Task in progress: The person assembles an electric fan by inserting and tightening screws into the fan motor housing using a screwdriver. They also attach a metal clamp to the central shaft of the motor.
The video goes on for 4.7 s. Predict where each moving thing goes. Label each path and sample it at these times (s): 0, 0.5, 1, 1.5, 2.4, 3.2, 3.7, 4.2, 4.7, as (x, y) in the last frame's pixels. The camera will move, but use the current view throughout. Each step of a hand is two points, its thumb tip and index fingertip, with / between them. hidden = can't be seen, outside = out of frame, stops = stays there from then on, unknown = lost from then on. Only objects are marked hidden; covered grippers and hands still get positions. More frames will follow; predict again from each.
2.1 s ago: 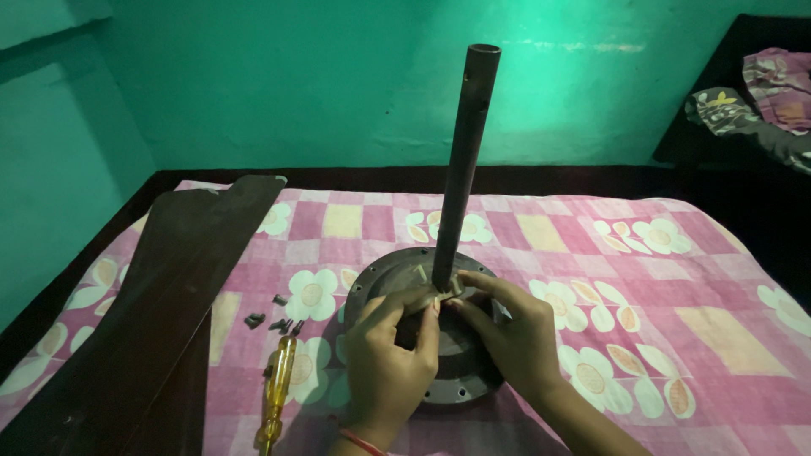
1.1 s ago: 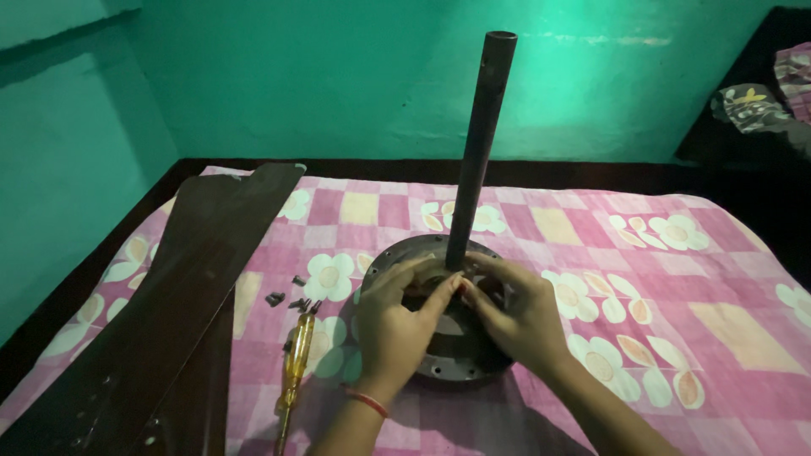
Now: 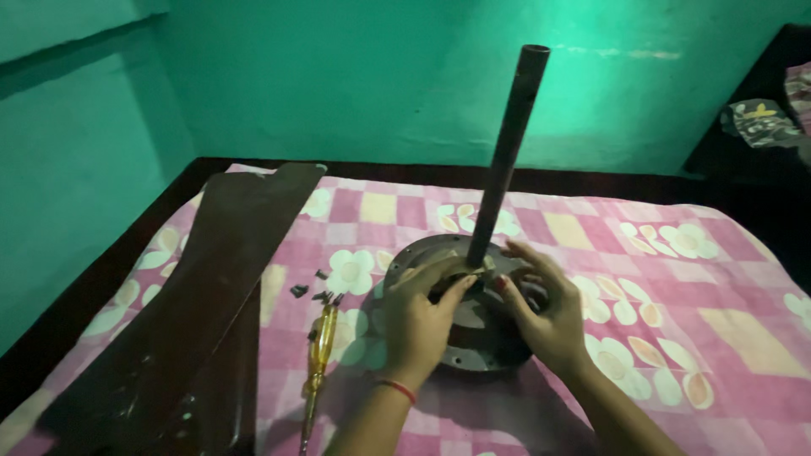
yellow-handled screwdriver: (316, 376) (316, 376) (300, 345) (561, 336) (544, 358) (539, 361) (549, 354) (546, 359) (535, 364)
right hand: (500, 281)/(508, 243) (339, 341)/(295, 355) (309, 341)/(292, 327) (570, 367)/(566, 331) (559, 394)/(560, 360) (550, 398)/(553, 378) (557, 391)/(563, 353) (560, 406)/(562, 361) (548, 411)/(551, 372)

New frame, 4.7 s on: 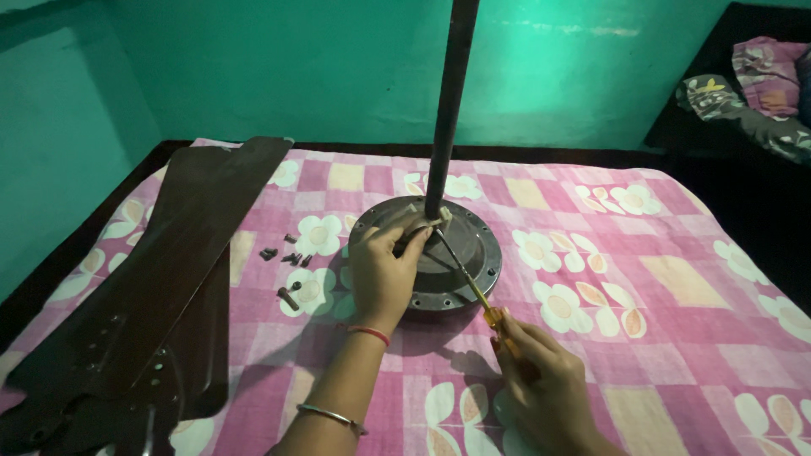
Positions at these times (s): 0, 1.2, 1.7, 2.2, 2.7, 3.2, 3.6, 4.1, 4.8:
yellow-handled screwdriver: (489, 312) (491, 308) (490, 307) (491, 305) (492, 307) (489, 306) (517, 303) (507, 316) (506, 315)
left hand: (427, 231)/(420, 215) (425, 231)/(413, 231) (427, 231)/(420, 220) (426, 231)/(418, 226) (428, 231)/(421, 222) (430, 235)/(410, 235) (436, 229)/(423, 220) (439, 222)/(428, 218) (431, 229)/(420, 228)
right hand: (500, 351)/(502, 316) (494, 337)/(494, 300) (496, 347)/(488, 305) (499, 343)/(494, 306) (495, 340)/(493, 301) (498, 340)/(493, 300) (518, 336)/(517, 305) (513, 342)/(510, 313) (508, 340)/(505, 314)

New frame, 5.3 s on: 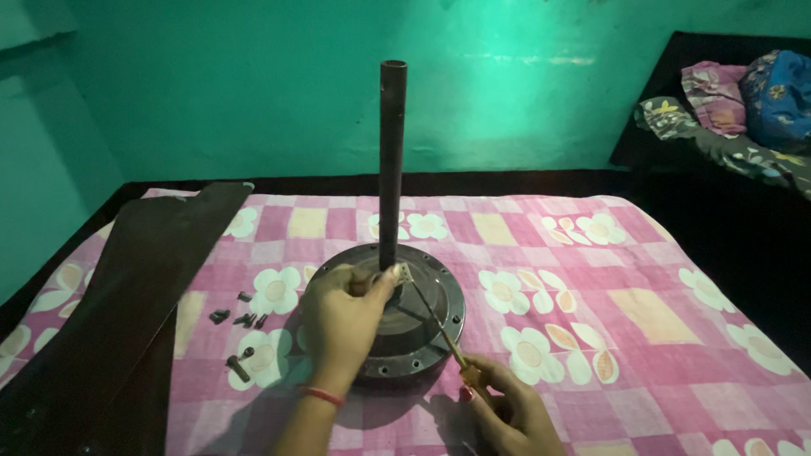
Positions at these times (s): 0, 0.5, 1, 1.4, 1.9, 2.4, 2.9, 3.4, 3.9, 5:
left hand: (397, 275)/(373, 290) (395, 293)/(380, 291) (392, 290)/(378, 291) (391, 289)/(376, 290) (390, 287)/(375, 285) (385, 284)/(366, 278) (382, 284)/(374, 269) (381, 286)/(373, 269) stops
right hand: (470, 397)/(465, 363) (469, 398)/(466, 365) (469, 401)/(463, 362) (466, 404)/(461, 361) (466, 404)/(462, 361) (468, 401)/(463, 354) (467, 398)/(461, 357) (469, 395)/(462, 357) (472, 382)/(465, 367) (473, 381)/(468, 359)

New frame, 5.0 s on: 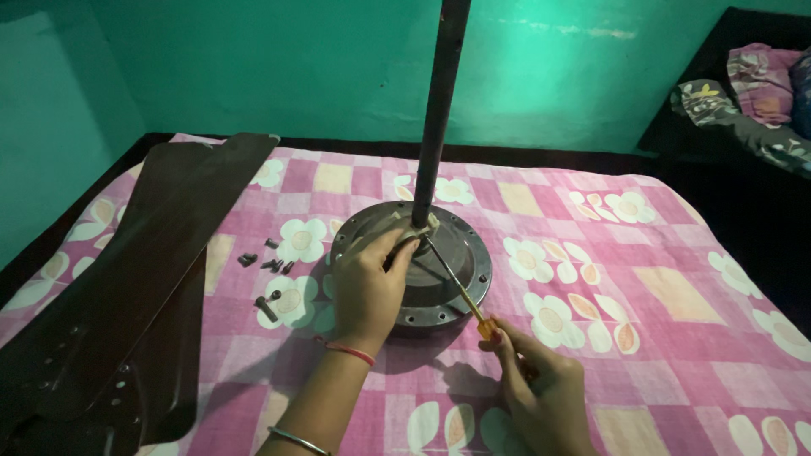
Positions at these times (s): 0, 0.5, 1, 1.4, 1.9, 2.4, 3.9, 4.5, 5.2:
right hand: (496, 342)/(492, 322) (497, 344)/(494, 324) (487, 348)/(499, 319) (488, 351)/(500, 323) (490, 354)/(500, 326) (494, 355)/(504, 335) (497, 354)/(501, 320) (496, 351)/(500, 323) (494, 349)/(501, 316)

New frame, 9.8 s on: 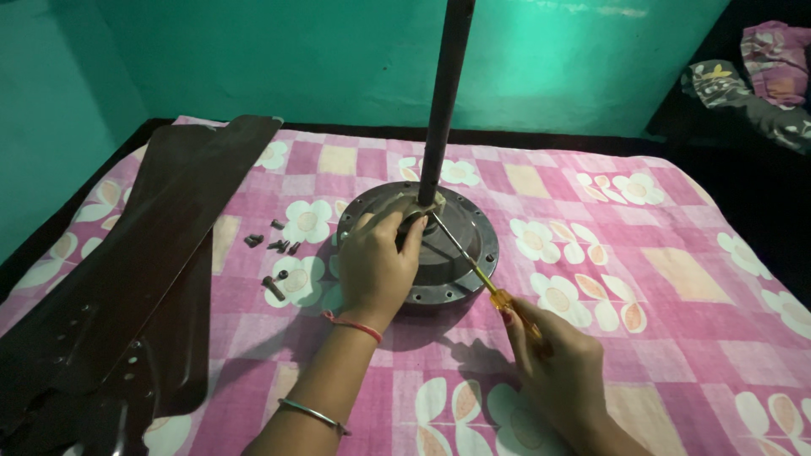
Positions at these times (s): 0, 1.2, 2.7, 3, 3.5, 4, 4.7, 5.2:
yellow-handled screwdriver: (497, 295) (504, 291) (487, 289) (483, 291) (479, 293) (491, 290) (478, 293) (501, 290)
left hand: (422, 221)/(415, 206) (428, 233)/(425, 182) stops
right hand: (510, 321)/(515, 296) (508, 317)/(511, 304) (495, 331)/(487, 289) (492, 327)/(485, 287) (496, 322)/(483, 289) (499, 317)/(492, 282) (493, 327)/(485, 290) (512, 319)/(504, 271)

